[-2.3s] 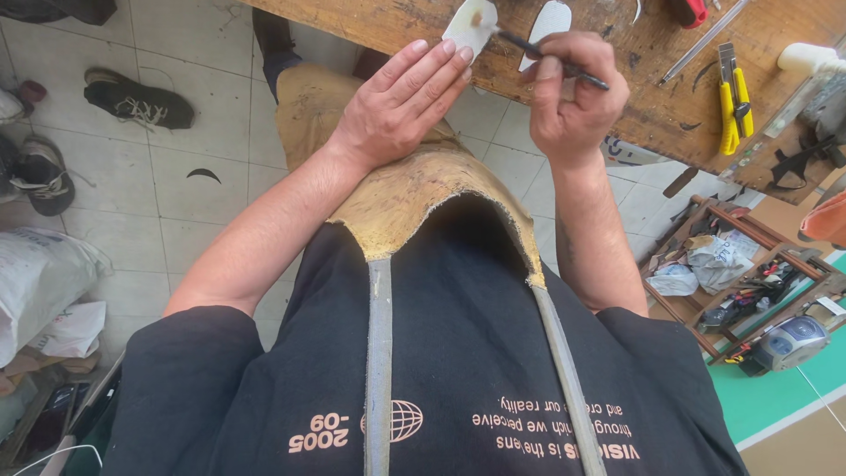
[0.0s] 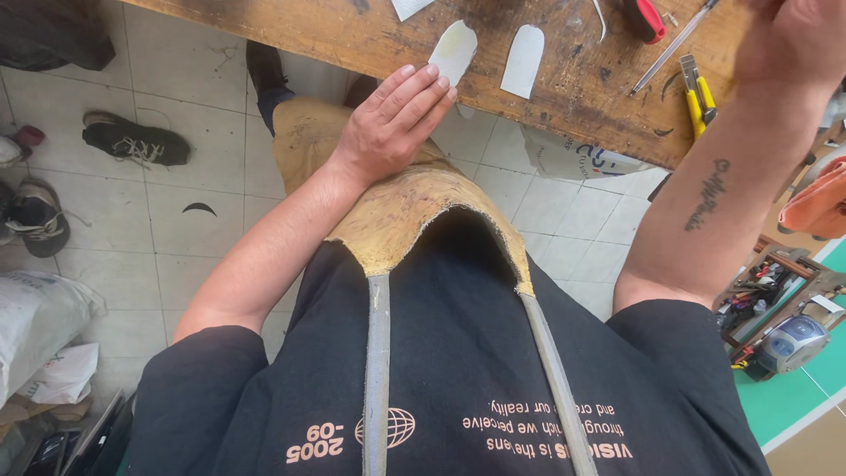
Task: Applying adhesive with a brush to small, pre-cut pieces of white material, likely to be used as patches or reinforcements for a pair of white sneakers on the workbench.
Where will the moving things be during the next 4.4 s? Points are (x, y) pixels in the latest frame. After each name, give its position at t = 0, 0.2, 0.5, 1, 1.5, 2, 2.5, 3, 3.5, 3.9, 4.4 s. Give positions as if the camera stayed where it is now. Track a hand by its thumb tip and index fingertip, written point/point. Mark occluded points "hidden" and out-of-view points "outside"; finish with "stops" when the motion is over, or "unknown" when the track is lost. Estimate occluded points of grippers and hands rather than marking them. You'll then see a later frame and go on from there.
thin black-handled glue brush: hidden hidden (585, 103) (525, 69) (522, 84) (524, 80) (524, 67) (519, 73) (508, 63) (504, 75) (517, 82)

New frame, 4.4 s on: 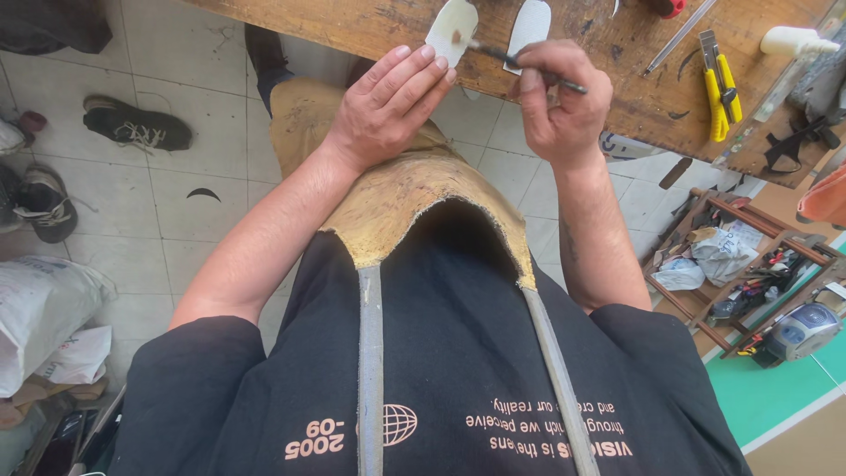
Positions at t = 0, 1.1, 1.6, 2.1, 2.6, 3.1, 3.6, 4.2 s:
thin black-handled glue brush: (521, 63) hidden hidden hidden (510, 62) (510, 59) (494, 61) (505, 60)

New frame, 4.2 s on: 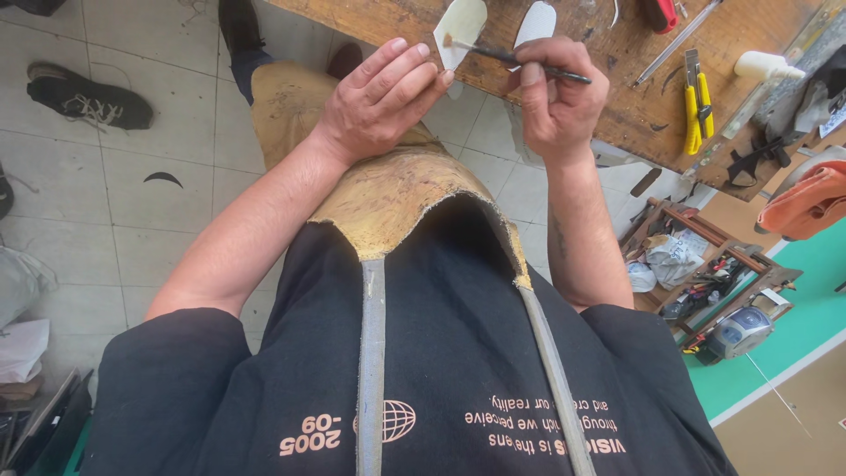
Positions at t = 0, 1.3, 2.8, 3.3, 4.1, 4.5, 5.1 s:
thin black-handled glue brush: (517, 59) (511, 57) hidden hidden (594, 108) (521, 85) (524, 76)

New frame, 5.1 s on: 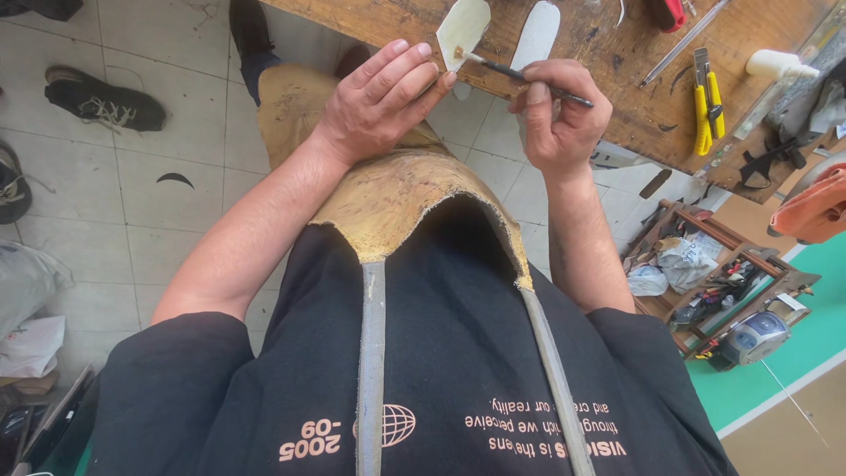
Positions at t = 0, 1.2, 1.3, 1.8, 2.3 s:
thin black-handled glue brush: (525, 78) (512, 63) (506, 72) (527, 60) (528, 80)
right hand: (535, 83)/(525, 80) (527, 69)/(515, 61) (520, 74)/(510, 70) (545, 74)/(530, 66) (537, 88)/(527, 84)

